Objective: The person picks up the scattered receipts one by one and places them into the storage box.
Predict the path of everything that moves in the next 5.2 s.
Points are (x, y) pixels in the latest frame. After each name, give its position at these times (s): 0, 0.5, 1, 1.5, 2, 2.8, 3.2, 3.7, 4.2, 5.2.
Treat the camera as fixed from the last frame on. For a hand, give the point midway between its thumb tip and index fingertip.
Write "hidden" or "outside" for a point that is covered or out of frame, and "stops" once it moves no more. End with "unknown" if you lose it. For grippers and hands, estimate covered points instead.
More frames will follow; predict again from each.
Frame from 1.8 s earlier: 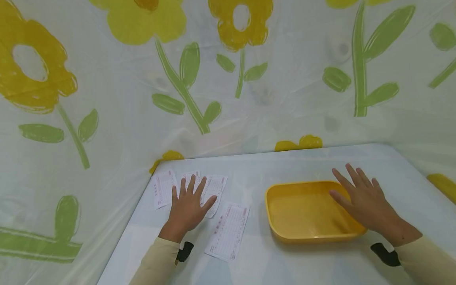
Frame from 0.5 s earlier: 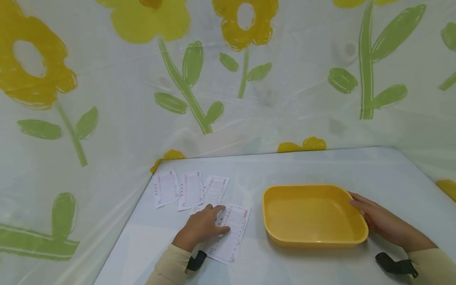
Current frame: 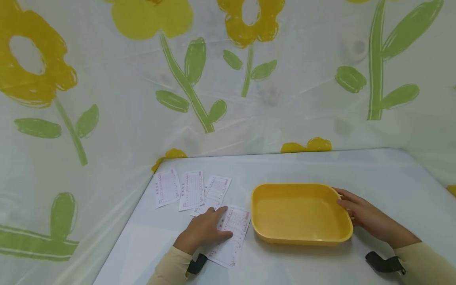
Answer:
white paper receipt: (230, 236) (230, 236) (230, 236) (230, 236) (229, 238) (229, 238) (228, 238) (227, 235) (226, 229) (242, 195)
left hand: (229, 223) (230, 224) (230, 224) (230, 224) (230, 224) (231, 224) (230, 223) (229, 217) (225, 209) (235, 189)

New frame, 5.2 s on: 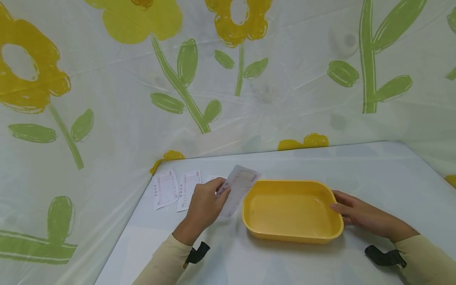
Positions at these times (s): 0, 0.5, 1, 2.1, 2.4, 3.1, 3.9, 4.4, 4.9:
white paper receipt: (235, 192) (256, 189) (269, 191) (288, 205) (289, 210) (287, 217) (286, 220) stops
left hand: (229, 187) (245, 185) (258, 183) (282, 192) (284, 198) (283, 205) (283, 211) stops

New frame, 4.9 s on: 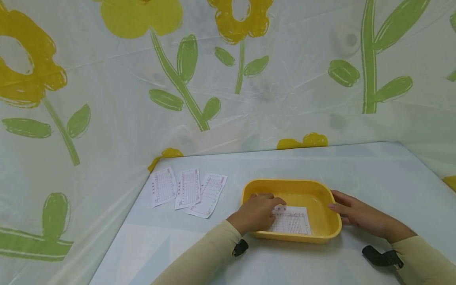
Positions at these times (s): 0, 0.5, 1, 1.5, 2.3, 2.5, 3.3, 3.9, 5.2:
left hand: (281, 214) (282, 210) (268, 191) (236, 179) (206, 182) (198, 182) (162, 182) (159, 190) (160, 188)

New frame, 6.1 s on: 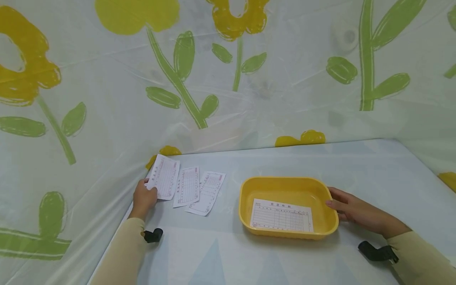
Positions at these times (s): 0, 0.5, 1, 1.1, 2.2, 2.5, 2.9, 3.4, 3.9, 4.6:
white paper receipt: (164, 177) (174, 171) (202, 166) (206, 166) (265, 181) (273, 186) (281, 192) (285, 197) (284, 204) (284, 207)
left hand: (147, 185) (154, 179) (182, 169) (187, 168) (243, 173) (252, 175) (261, 180) (267, 186) (268, 191) (270, 198)

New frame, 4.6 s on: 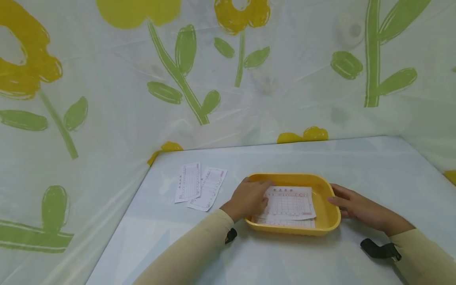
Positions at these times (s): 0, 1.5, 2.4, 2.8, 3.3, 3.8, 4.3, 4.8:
left hand: (272, 195) (271, 196) (224, 164) (205, 167) (186, 172) (183, 178) (184, 181) unknown

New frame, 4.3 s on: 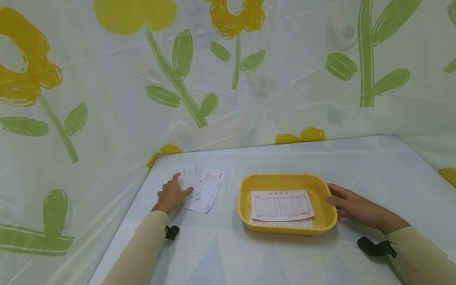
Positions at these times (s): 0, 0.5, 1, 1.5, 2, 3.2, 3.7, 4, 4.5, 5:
white paper receipt: (190, 182) (191, 182) (191, 181) (192, 180) (191, 180) (192, 181) (193, 179) (195, 176) (203, 174) (213, 174)

